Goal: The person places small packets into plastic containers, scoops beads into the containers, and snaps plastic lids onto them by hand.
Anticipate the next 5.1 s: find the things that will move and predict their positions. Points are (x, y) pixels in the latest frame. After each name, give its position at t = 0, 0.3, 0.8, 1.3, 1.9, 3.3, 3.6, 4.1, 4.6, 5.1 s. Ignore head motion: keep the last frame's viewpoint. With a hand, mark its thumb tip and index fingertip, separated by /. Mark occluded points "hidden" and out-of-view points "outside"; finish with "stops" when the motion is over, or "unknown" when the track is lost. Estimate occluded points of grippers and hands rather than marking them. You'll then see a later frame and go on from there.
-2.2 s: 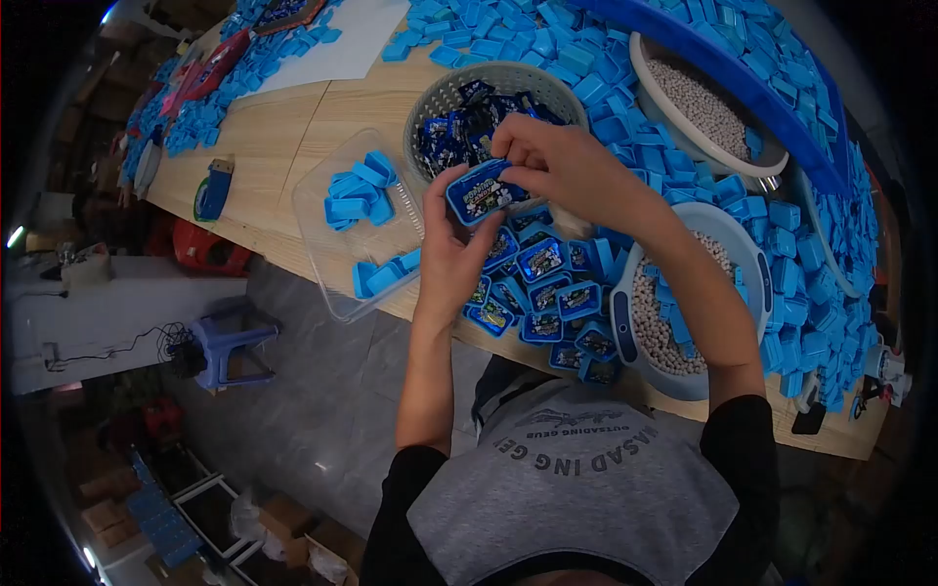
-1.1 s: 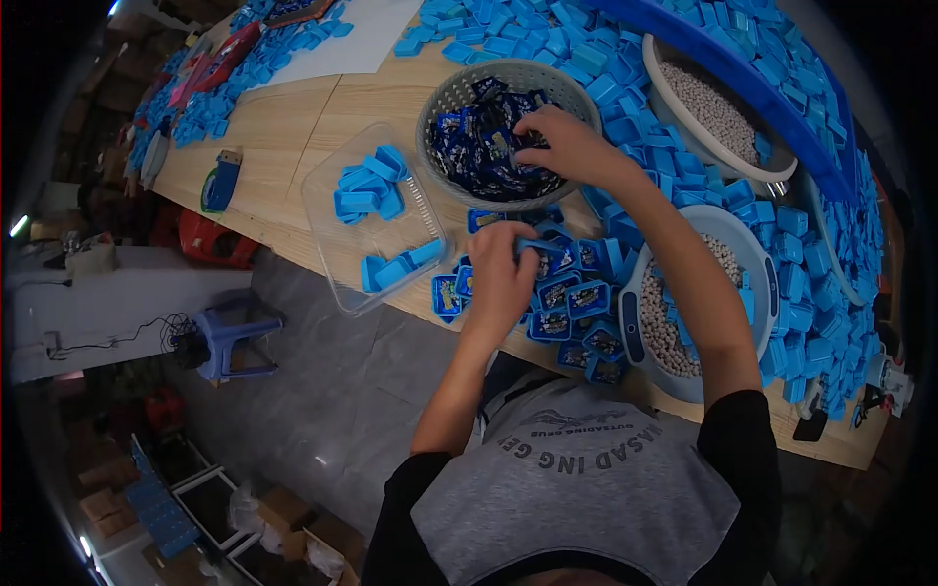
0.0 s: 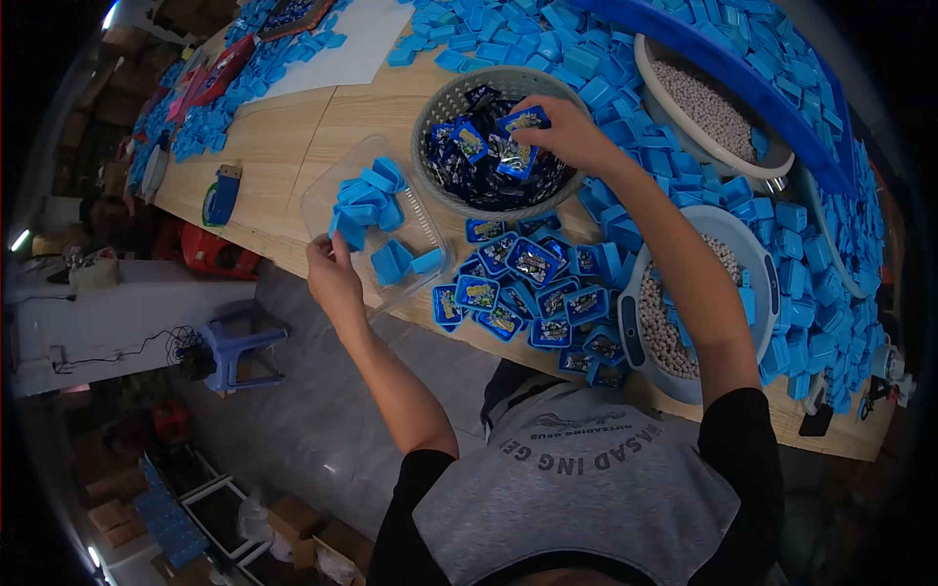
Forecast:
blue plastic container: (346, 229) (446, 174) (456, 175) (465, 182) (471, 215) (554, 276) stops
blue plastic container: (390, 264) (390, 264) (390, 264) (390, 264) (390, 264) (400, 203) (432, 205) (454, 209) (458, 226) (587, 288)
blue foil packets: (520, 135) (500, 130) (466, 167) (477, 179) (474, 214) (553, 277) stops
blue foil packets: hidden hidden hidden hidden hidden (439, 196) (446, 197) (462, 205) (459, 225) (587, 288)
left hand: (342, 230)/(337, 236) (427, 196)/(412, 173) (456, 174)/(450, 157) (478, 200)/(455, 163) (476, 203)/(471, 191) (396, 210)/(381, 182) (434, 205)/(418, 181) (460, 230)/(446, 179) (468, 223)/(456, 205) (550, 255)/(536, 239)
right hand: (511, 135)/(508, 119) (496, 128)/(497, 105) (494, 151)/(486, 136) (498, 172)/(497, 158) (488, 214)/(473, 187) (450, 206)/(458, 207) (457, 223)/(468, 216) (481, 196)/(472, 179) (495, 165)/(482, 151) (522, 177)/(516, 160)

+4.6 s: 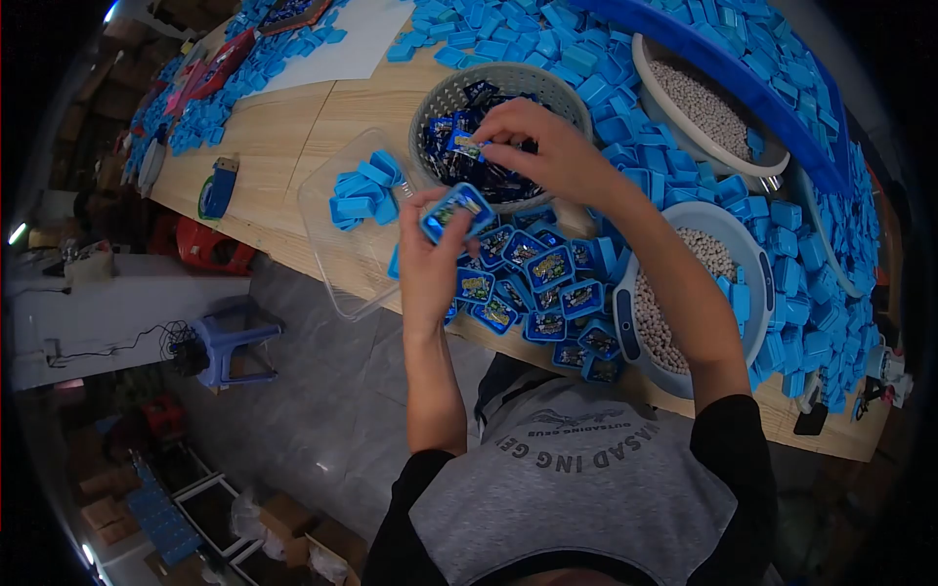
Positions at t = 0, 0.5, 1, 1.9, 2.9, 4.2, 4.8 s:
blue plastic container: (456, 214) (584, 280) stops
blue plastic container: (394, 262) (394, 262) (380, 227) (463, 181) (472, 206) (531, 243) (531, 243)
blue foil packets: (456, 214) (584, 280) stops
blue foil packets: hidden hidden (505, 132) (492, 173) (477, 203) (531, 243) (531, 243)
left hand: (465, 212)/(453, 195) (547, 246)/(533, 230) (376, 226)/(371, 226) (476, 197)/(458, 156) (480, 208)/(467, 187) (441, 205)/(428, 194) (382, 221)/(374, 211)
right hand: (493, 155)/(480, 141) (518, 171)/(513, 155) (513, 138)/(512, 129) (510, 177)/(496, 161) (509, 190)/(485, 171) (515, 162)/(510, 152) (517, 141)/(505, 126)

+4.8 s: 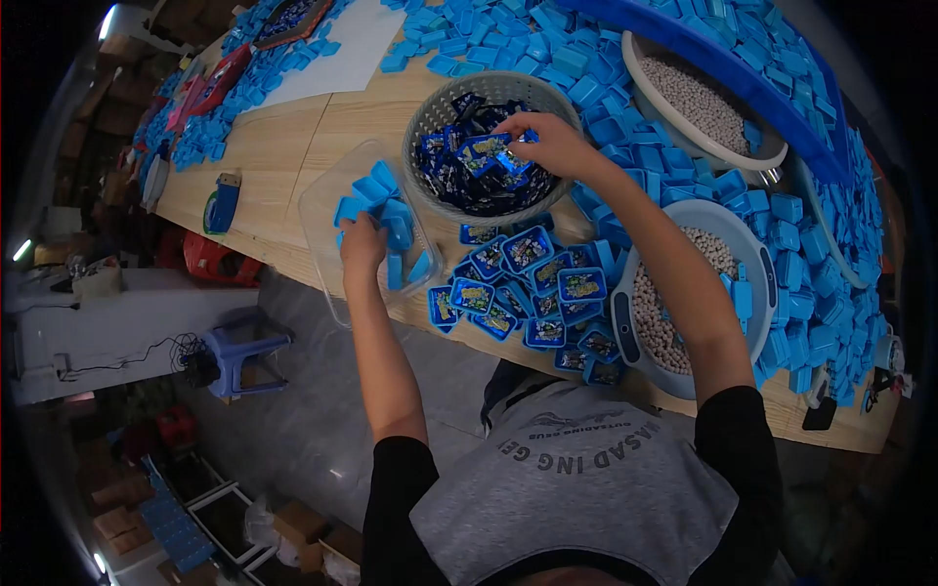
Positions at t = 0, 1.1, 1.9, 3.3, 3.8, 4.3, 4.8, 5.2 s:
blue plastic container: (352, 212) (436, 215) (423, 246) (404, 281) stops
blue plastic container: hidden hidden hidden hidden (430, 177) (427, 183) (435, 193) (384, 312)
blue foil packets: (498, 151) (447, 204) (428, 243) (409, 277) stops
blue foil packets: hidden hidden hidden (495, 151) (454, 167) (429, 182) (441, 188) (385, 310)
left hand: (382, 233)/(373, 223) (426, 211)/(418, 197) (427, 239)/(415, 222) (389, 251)/(379, 239) (417, 174)/(418, 152) (424, 179)/(415, 167) (435, 183)/(429, 168) (376, 304)/(372, 300)
right hand: (508, 148)/(496, 134) (464, 180)/(447, 157) (444, 224)/(424, 212) (498, 147)/(505, 129) (457, 161)/(469, 127) (490, 124)/(499, 94) (448, 171)/(455, 150) (496, 179)/(484, 152)

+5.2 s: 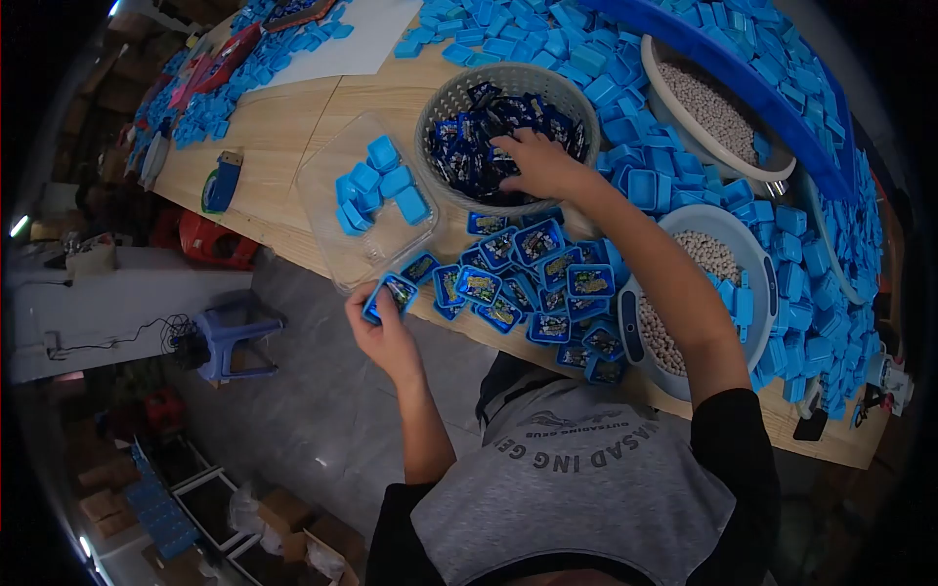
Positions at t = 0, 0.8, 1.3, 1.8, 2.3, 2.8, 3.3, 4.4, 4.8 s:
blue plastic container: (390, 297) (440, 271) stops
blue plastic container: (410, 205) (410, 205) (381, 151) (480, 141) (482, 145) (503, 143) (505, 164) (460, 252) (463, 242)
blue foil packets: (391, 296) (440, 272) (440, 272) hidden hidden hidden hidden hidden hidden
blue foil packets: hidden (504, 136) (505, 139) (513, 150) (532, 133) (509, 136) (506, 160) (459, 253) (463, 242)
left hand: (382, 289)/(378, 284) (396, 193)/(379, 192) (372, 166)/(378, 156) (465, 135)/(484, 135) (481, 142)/(490, 142) (500, 142)/(515, 145) (512, 178)/(512, 150) (457, 243)/(453, 241) (465, 217)/(459, 208)
right hand: (509, 170)/(499, 142) (511, 145)/(512, 115) (517, 137)/(519, 129) (512, 153)/(515, 128) (534, 135)/(534, 110) (512, 133)/(523, 98) (513, 148)/(512, 115) (519, 175)/(510, 134) (514, 144)/(516, 137)

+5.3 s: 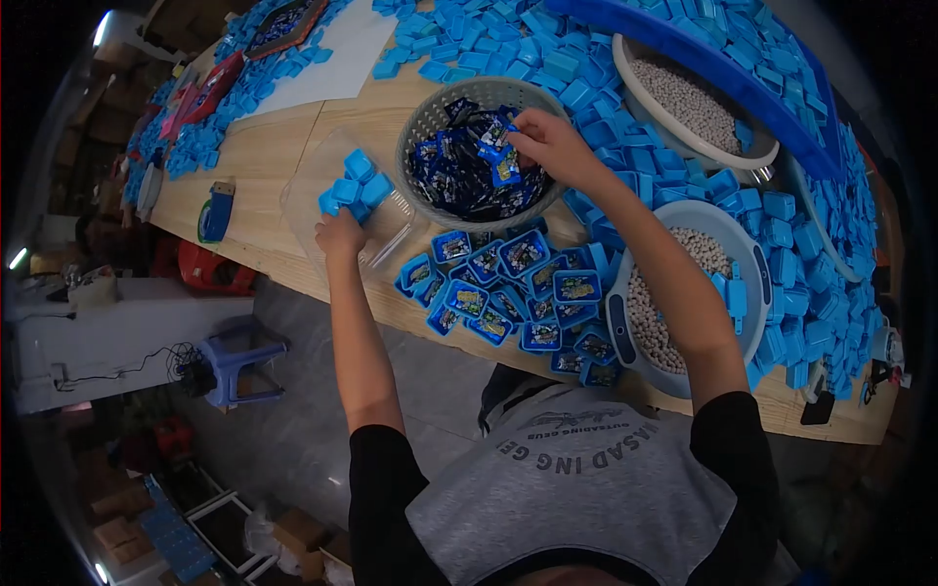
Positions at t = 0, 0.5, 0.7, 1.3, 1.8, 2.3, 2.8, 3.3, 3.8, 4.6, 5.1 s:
blue plastic container: (336, 217) (319, 205) (375, 180) (437, 190) (389, 204) (427, 194) (407, 226) (424, 238) (437, 247) stops
blue plastic container: hidden (375, 237) (375, 237) (375, 237) (375, 237) (375, 237) (375, 237) (375, 237) (383, 227) (447, 154) (449, 165)
blue foil packet: (500, 146) (483, 149) (422, 163) (440, 189) (390, 203) hidden hidden hidden hidden hidden hidden
blue foil packet: hidden hidden hidden hidden hidden (431, 178) (408, 223) (424, 236) (437, 247) stops
blue foil packets: hidden hidden hidden hidden hidden hidden hidden hidden (482, 145) (462, 155) (452, 151)
left hand: (368, 233)/(344, 218) (345, 200)/(305, 202) (404, 188)/(355, 172) (445, 199)/(442, 176) (400, 201)/(395, 190) (401, 188)/(429, 176) (414, 210)/(415, 205) (443, 235)/(432, 232) (374, 224)/(362, 224) (446, 154)/(439, 134) (420, 150)/(439, 127)
right hand: (511, 137)/(512, 136) (503, 141)/(498, 136) (453, 162)/(454, 154) (450, 190)/(434, 176) (486, 160)/(481, 149) (446, 177)/(446, 163) (455, 178)/(446, 149) (487, 177)/(486, 167) (497, 147)/(488, 122) (470, 161)/(486, 156) (467, 143)/(475, 131)

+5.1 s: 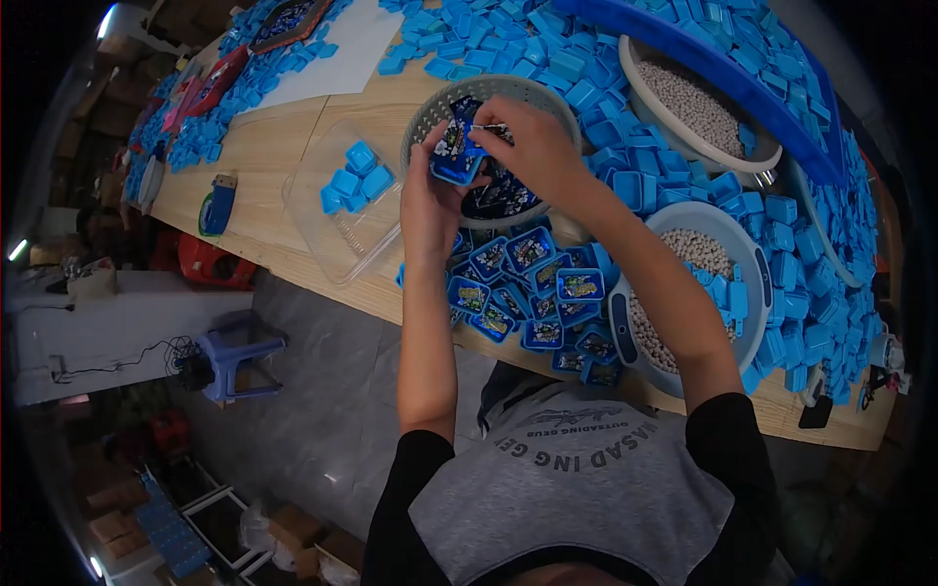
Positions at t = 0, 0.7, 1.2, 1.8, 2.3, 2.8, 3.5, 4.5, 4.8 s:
blue plastic container: (456, 160) (428, 245) (463, 244) (463, 244) (463, 244) (463, 244) hidden hidden hidden
blue plastic container: hidden (343, 182) (343, 182) (350, 169) (473, 146) (464, 152) (443, 243) (480, 247) (480, 247)
blue plastic container: hidden hidden hidden hidden (355, 200) (355, 200) (355, 200) (349, 179) (445, 160)
blue foil packets: (459, 146) (427, 243) (463, 244) (463, 244) (463, 244) (463, 244) hidden hidden hidden
blue foil packets: hidden hidden hidden (476, 175) (476, 143) (467, 143) (445, 240) (480, 247) (480, 247)
left hand: (427, 145)/(447, 123) (438, 235)/(431, 223) (400, 192)/(389, 185) (369, 170)/(330, 167) (474, 156)/(462, 127) (453, 143)/(452, 137) (444, 236)/(432, 234) (360, 179)/(352, 187) (464, 178)/(427, 147)
right hand: (474, 138)/(482, 127) (493, 169)/(487, 144) (502, 177)/(487, 164) (481, 182)/(478, 169) (490, 138)/(488, 129) (499, 128)/(489, 114) (486, 181)/(482, 142) (495, 121)/(492, 110) (491, 127)/(486, 107)

